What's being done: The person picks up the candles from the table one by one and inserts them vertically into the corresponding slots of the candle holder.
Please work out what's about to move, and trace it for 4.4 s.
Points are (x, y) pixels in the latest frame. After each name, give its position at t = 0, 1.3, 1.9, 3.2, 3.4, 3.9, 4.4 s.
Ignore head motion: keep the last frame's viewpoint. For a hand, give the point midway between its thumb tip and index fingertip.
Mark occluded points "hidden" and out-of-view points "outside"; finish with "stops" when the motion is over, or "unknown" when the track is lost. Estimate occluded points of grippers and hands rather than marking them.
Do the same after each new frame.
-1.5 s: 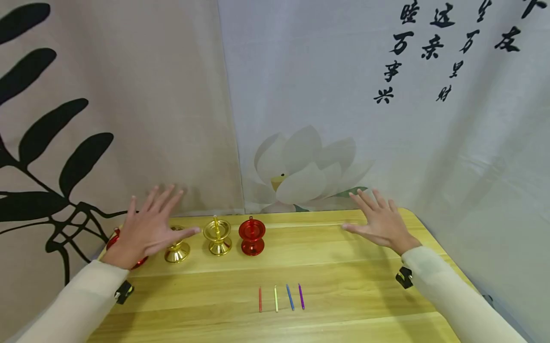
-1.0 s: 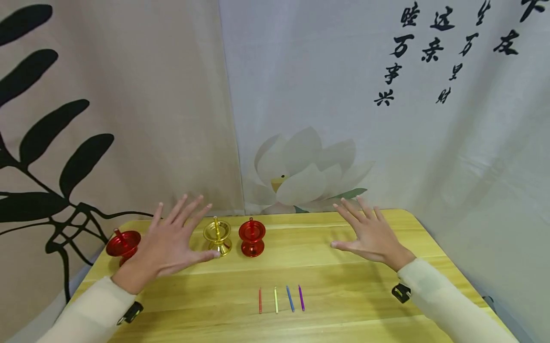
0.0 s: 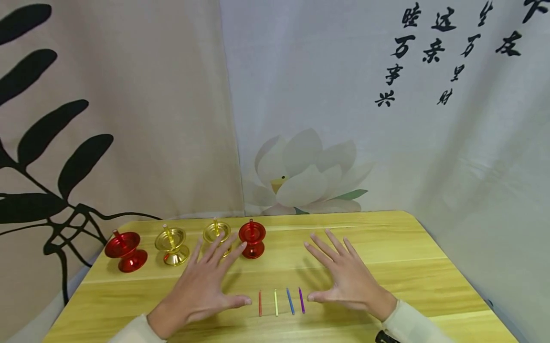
red candle holder: (252, 237) (252, 237) (252, 236) (261, 239) (265, 239) (274, 242) (281, 243)
purple candle: (302, 300) (302, 300) (301, 298) (304, 295) (305, 291) (314, 278) (316, 262)
left hand: (243, 269) (242, 241) (245, 231) (257, 235) (260, 235) (269, 237) (276, 238)
right hand: (301, 267) (299, 290) (295, 298) (305, 301) (305, 299) (311, 284) (312, 268)

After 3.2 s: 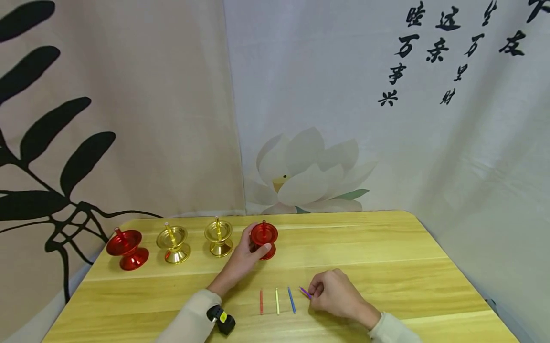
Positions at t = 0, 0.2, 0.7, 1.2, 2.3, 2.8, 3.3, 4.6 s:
red candle holder: (264, 237) (267, 238) (276, 241) (284, 241) (301, 243) (306, 243) (311, 243) (320, 243)
purple candle: (307, 293) (308, 290) (317, 277) (318, 261) (313, 223) (314, 217) (317, 218) (326, 221)
left hand: (259, 234) (262, 234) (271, 236) (278, 237) (295, 238) (301, 238) (307, 238) (316, 240)
right hand: (307, 299) (307, 298) (313, 283) (314, 267) (306, 227) (307, 221) (310, 222) (318, 223)

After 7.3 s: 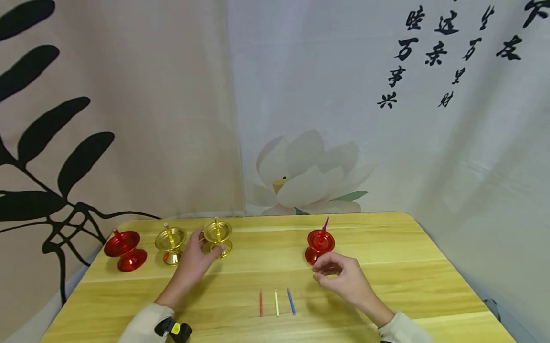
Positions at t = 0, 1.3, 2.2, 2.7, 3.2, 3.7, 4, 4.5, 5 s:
gold candle holder: (217, 236) (221, 237) (239, 239) (247, 240) (253, 241) (260, 242) (265, 243) (271, 244) (276, 244)
blue candle: (291, 301) (291, 300) (290, 298) (291, 298) (293, 290) (294, 273) (294, 266) (291, 254) (290, 243)
left hand: (209, 235) (220, 233) (238, 235) (246, 235) (253, 236) (260, 238) (264, 239) (272, 240) (277, 241)
right hand: (309, 271) (285, 300) (289, 302) (292, 304) (292, 296) (291, 280) (289, 272) (286, 262) (284, 250)

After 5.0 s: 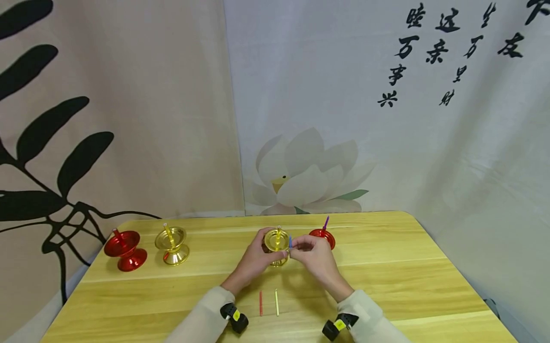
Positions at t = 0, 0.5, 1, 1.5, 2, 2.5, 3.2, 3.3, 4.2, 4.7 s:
gold candle holder: (277, 244) (281, 244) (285, 244) (286, 245) stops
blue candle: (290, 243) (291, 227) (293, 218) (293, 217) (292, 219) stops
left hand: (277, 240) (281, 241) (284, 241) stops
right hand: (284, 249) (284, 230) (286, 221) (286, 222) (285, 222) (286, 223) (286, 224) (285, 224) (291, 230) (288, 274)

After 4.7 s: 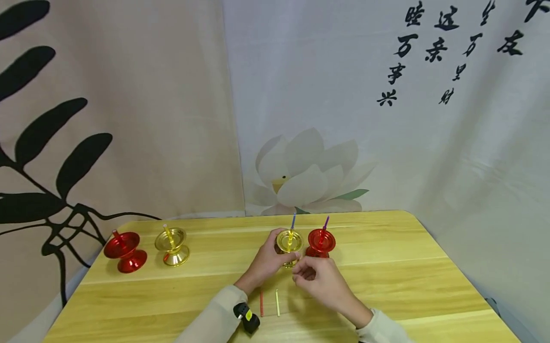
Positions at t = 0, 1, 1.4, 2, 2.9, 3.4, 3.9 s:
left hand: (289, 241) (264, 240) (224, 248) (165, 243) (160, 238) (164, 237) (167, 238)
right hand: (289, 275) (268, 300) (268, 303) (274, 305) (280, 304) stops

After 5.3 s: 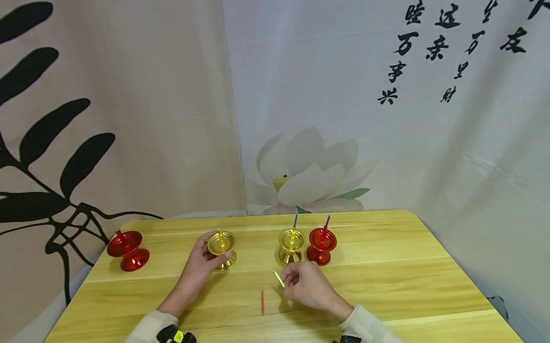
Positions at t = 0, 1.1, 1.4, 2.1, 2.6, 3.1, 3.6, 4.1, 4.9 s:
gold candle holder: (221, 247) (247, 247) (251, 246) (258, 246) stops
yellow candle: (279, 279) (272, 258) (272, 251) (270, 231) (266, 220) (262, 220) stops
left hand: (218, 242) (246, 242) (249, 242) (256, 242) stops
right hand: (280, 289) (271, 268) (269, 259) (264, 238) (259, 224) (256, 223) stops

